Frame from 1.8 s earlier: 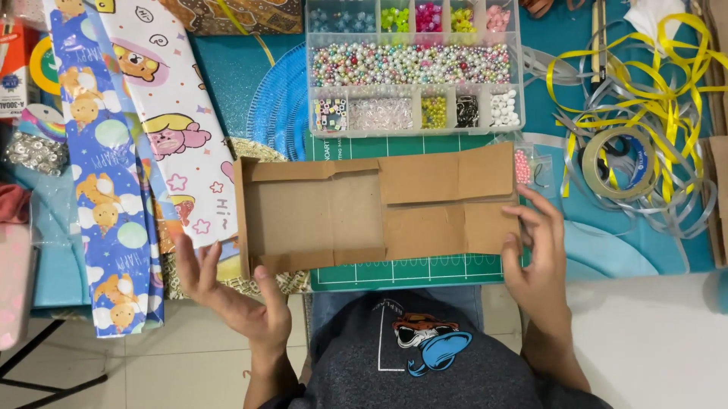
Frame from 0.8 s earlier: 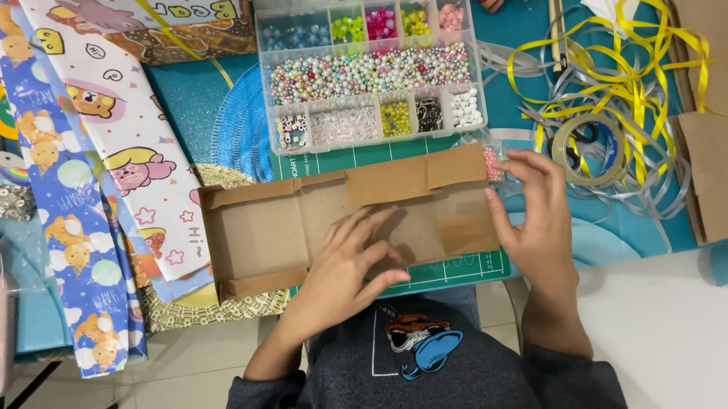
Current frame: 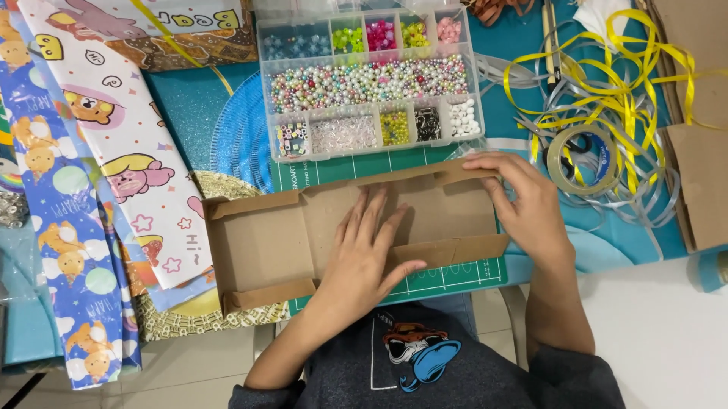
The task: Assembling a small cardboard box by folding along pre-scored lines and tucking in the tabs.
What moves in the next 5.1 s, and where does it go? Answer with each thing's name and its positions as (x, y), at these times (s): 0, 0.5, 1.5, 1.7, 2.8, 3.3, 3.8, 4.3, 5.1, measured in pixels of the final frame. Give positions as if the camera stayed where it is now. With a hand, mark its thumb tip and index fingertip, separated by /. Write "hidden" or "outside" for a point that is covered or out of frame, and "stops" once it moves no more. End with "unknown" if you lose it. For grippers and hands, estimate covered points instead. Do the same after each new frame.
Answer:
brown cardboard clamshell box: (353, 235) (348, 234) (335, 225) (333, 224) (338, 225) (331, 225) (332, 227) (331, 224) (361, 218)
left hand: (425, 266)/(403, 208) (399, 281)/(393, 248) (446, 265)/(441, 257) (444, 262)/(442, 257) (447, 266)/(455, 263) (369, 281)/(365, 254) (326, 293)/(309, 274) (337, 285)/(329, 284) (371, 279)/(380, 265)
right hand: (483, 171)/(468, 166) (515, 244)/(506, 217) (446, 259)/(448, 256) (445, 262)/(444, 266) (444, 265)/(445, 270) (439, 268)/(447, 254) (413, 274)/(419, 259) (389, 276)/(384, 277) (393, 281)/(396, 291)

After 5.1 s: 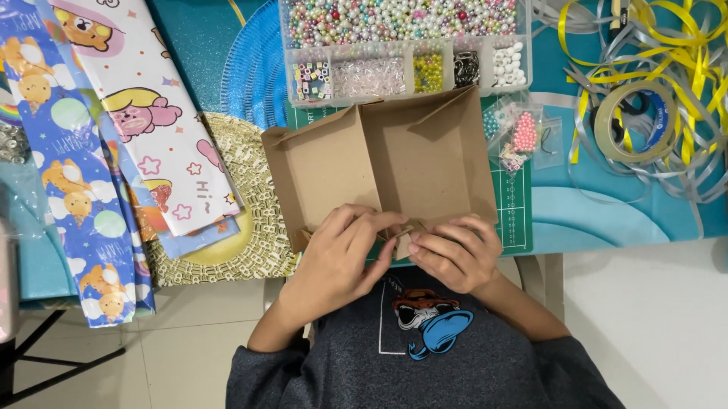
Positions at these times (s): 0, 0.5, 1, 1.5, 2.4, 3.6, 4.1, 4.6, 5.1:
left hand: (388, 236)/(400, 222) (392, 239)/(407, 223) (398, 239)/(415, 223) (396, 236)/(400, 231) (405, 244)/(399, 227) (309, 254)/(281, 219) (300, 264)/(299, 259) (311, 276)/(307, 260) (306, 283)/(305, 253)
right hand: (412, 240)/(414, 251) (409, 235)/(413, 250) (418, 239)/(412, 253) (419, 232)/(411, 249) (408, 233)/(418, 217) (400, 242)/(410, 227) (333, 261)/(323, 257) (336, 285)/(319, 278) (327, 282)/(315, 282)

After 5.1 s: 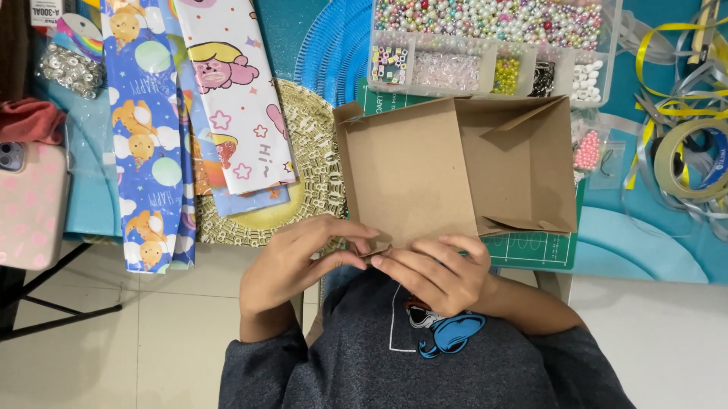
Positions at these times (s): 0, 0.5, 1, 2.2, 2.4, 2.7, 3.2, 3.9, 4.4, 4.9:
brown cardboard clamshell box: (457, 170) (458, 171) (458, 171) (448, 179) (471, 180) (473, 180) (498, 181) (507, 155) (498, 157) (513, 157)
left hand: (366, 262)/(376, 232) (370, 260)/(378, 246) (367, 259)/(364, 251) (352, 262)/(299, 178) (391, 312)/(316, 184) (450, 257)/(396, 181) (409, 163)/(408, 112) (522, 261)/(497, 222) (441, 239)/(453, 231) (430, 236)/(456, 237)
right hand: (391, 264)/(376, 262) (386, 265)/(382, 275) (380, 261)/(379, 271) (554, 216)/(547, 206) (593, 137)/(615, 94) (553, 150)/(550, 125) (540, 193)/(601, 157) (599, 155)/(657, 135) (644, 190)/(666, 162) (534, 209)/(541, 228)

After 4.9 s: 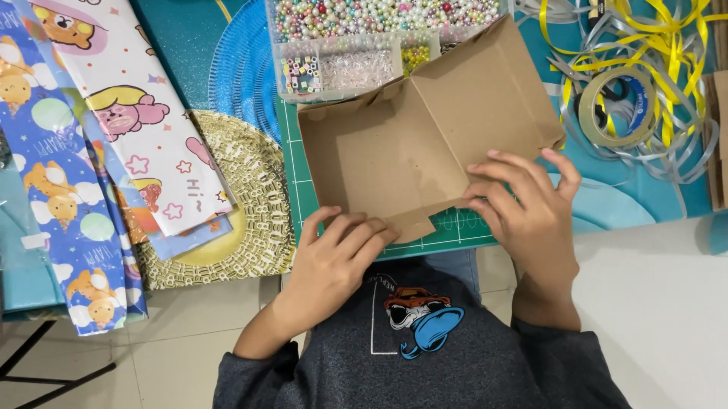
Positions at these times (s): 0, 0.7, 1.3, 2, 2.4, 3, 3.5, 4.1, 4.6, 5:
brown cardboard clamshell box: (430, 139) (427, 142) (423, 140) (417, 140) (417, 141) (419, 139) (413, 139) (412, 144) (411, 140) (417, 143)
left hand: (367, 234)/(393, 229) (380, 231)/(402, 223) (412, 226)/(406, 203) (421, 210)/(419, 210) (416, 213)/(417, 212) (422, 229)/(414, 209) (359, 257)/(358, 221) (350, 253)/(355, 231) (356, 249)/(361, 227) (357, 264)/(361, 226)
right hand: (464, 185)/(474, 203) (444, 197)/(451, 207) (436, 217)/(433, 215) (431, 223)/(434, 234) (438, 223)/(437, 239) (430, 213)/(433, 212) (380, 247)/(371, 238) (367, 257)/(367, 256) (371, 262)/(371, 261) (366, 254)/(372, 255)

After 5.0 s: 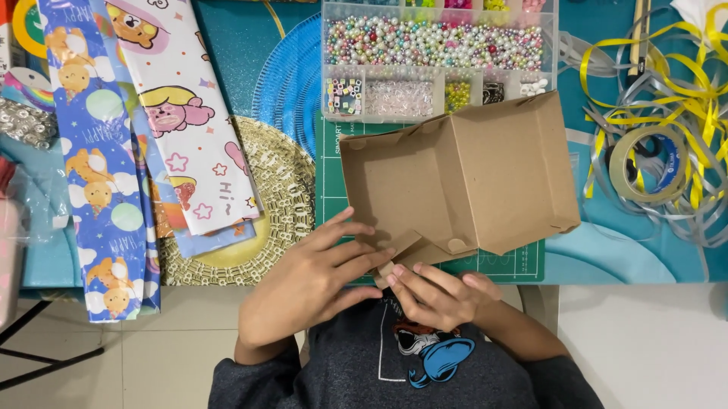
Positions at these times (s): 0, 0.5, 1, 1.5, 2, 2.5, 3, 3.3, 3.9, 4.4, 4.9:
brown cardboard clamshell box: (460, 182) (458, 179) (457, 181) (463, 177) (408, 201) (401, 198) (402, 194) (398, 191) (398, 190) (391, 189) (390, 189)
left hand: (385, 291)/(392, 254) (389, 290)/(390, 254) (391, 293)/(397, 257) (390, 288)/(389, 243) (424, 275)/(409, 252) (493, 272)/(483, 273) (494, 266)/(493, 265) (489, 260)/(498, 260) (501, 265)/(501, 247) (493, 261)/(488, 242) (481, 260)/(492, 241)
right hand: (392, 281)/(397, 283) (392, 281)/(395, 279) (395, 284)/(390, 276) (382, 269)/(388, 263) (524, 280)/(553, 253) (507, 255)/(511, 252) (508, 251)/(506, 246) (502, 255)/(506, 251) (496, 259)/(498, 262) (487, 259)/(491, 258) (492, 248)/(484, 262)

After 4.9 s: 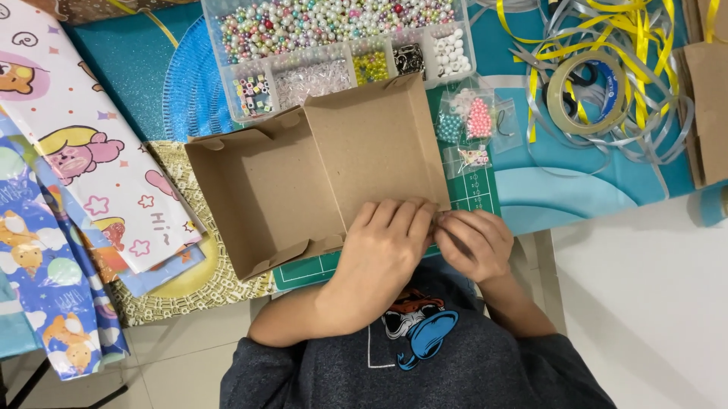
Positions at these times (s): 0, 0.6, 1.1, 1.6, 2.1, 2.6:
brown cardboard clamshell box: (320, 177) (326, 176) (336, 180) (342, 174) (347, 147) (347, 147)
left hand: (424, 229)/(428, 208) (422, 225)/(425, 225) (200, 243)/(241, 221) (353, 284)/(339, 288) (310, 291)/(320, 284) (319, 265)/(344, 265)
right hand: (437, 214)/(430, 230) (440, 209)/(442, 202) (450, 228)/(443, 224) (442, 77)/(422, 80) outside unknown

